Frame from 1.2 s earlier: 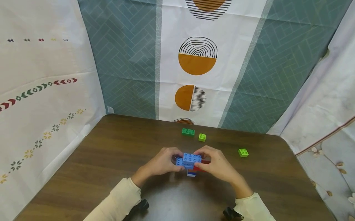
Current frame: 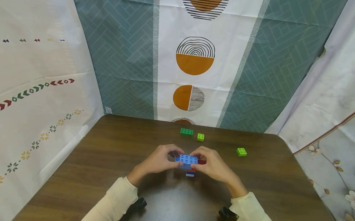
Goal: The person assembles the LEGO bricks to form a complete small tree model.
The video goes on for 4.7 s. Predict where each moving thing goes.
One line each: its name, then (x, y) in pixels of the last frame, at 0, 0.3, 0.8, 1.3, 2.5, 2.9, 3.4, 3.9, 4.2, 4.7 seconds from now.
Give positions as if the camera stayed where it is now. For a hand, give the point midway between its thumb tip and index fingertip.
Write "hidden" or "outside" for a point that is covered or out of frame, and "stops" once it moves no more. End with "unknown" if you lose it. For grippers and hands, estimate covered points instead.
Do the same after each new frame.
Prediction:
right hand: (188, 162) (188, 162) (188, 162) (188, 163) (188, 162) (189, 162) (207, 151) (230, 145) (238, 146) (242, 151)

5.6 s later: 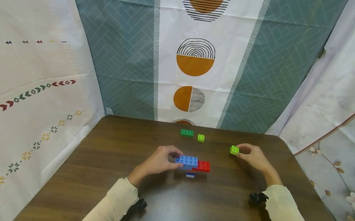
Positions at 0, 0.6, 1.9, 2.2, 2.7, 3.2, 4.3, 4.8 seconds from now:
lime green 2x2 LEGO brick: (235, 150) (220, 151) (202, 162) (203, 162) (202, 163) (203, 163) (205, 163) (206, 163)
left hand: (181, 161) (182, 162) (182, 162) (182, 162) (182, 162) (182, 162) (182, 138) (183, 126)
right hand: (235, 151) (221, 152) (201, 164) (201, 164) (201, 164) (200, 164) (202, 163) (203, 163)

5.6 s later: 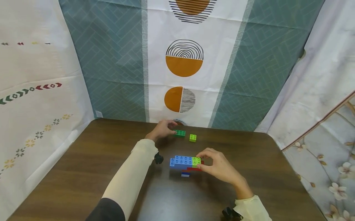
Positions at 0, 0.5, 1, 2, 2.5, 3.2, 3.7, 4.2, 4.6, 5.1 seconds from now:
dark green 2x4 LEGO brick: (180, 133) (179, 133) (179, 134) (176, 135) (182, 142) (185, 153) stops
left hand: (175, 129) (172, 133) (172, 134) (167, 137) (173, 144) (175, 154) (176, 154) stops
right hand: (195, 162) (195, 162) (195, 163) (194, 161) (192, 160) (192, 158) (192, 157) (190, 155) stops

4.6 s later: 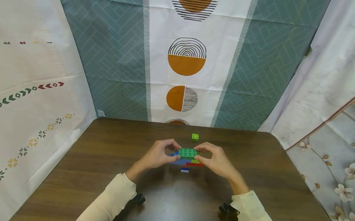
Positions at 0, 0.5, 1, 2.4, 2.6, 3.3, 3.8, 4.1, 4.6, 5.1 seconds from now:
right hand: (192, 154) (192, 155) (192, 155) (192, 156) (191, 156) (198, 138) (199, 130) (199, 131) (198, 136) (196, 138)

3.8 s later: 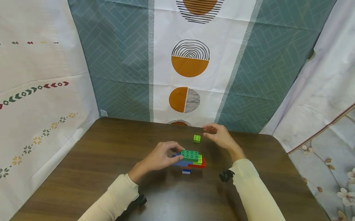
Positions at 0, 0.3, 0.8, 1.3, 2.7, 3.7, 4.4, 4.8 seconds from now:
lime green 2x2 LEGO brick: (197, 139) (197, 139) (197, 139) (197, 139) (203, 138) (194, 147) (190, 152) (190, 152)
right hand: (202, 132) (201, 132) (200, 137) (198, 139) (204, 139) (196, 149) (192, 153) (191, 154)

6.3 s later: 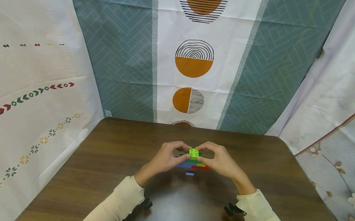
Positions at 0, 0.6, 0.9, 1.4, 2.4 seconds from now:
light blue 2x4 LEGO brick: (188, 163) (188, 163) (188, 163) (189, 158) (189, 149)
lime green 2x2 LEGO brick: (201, 165) (201, 165) (201, 165) (201, 160) (199, 150)
dark green 2x4 LEGO brick: (194, 161) (194, 161) (194, 161) (194, 155) (193, 144)
lime green 2x2 LEGO brick: (194, 153) (194, 154) (194, 154) (194, 147) (193, 139)
LEGO tree base with trunk and blue-red branches: (191, 168) (191, 168) (191, 169) (191, 165) (192, 158)
left hand: (189, 154) (190, 155) (190, 155) (189, 149) (188, 142)
right hand: (194, 155) (195, 156) (194, 156) (195, 150) (196, 143)

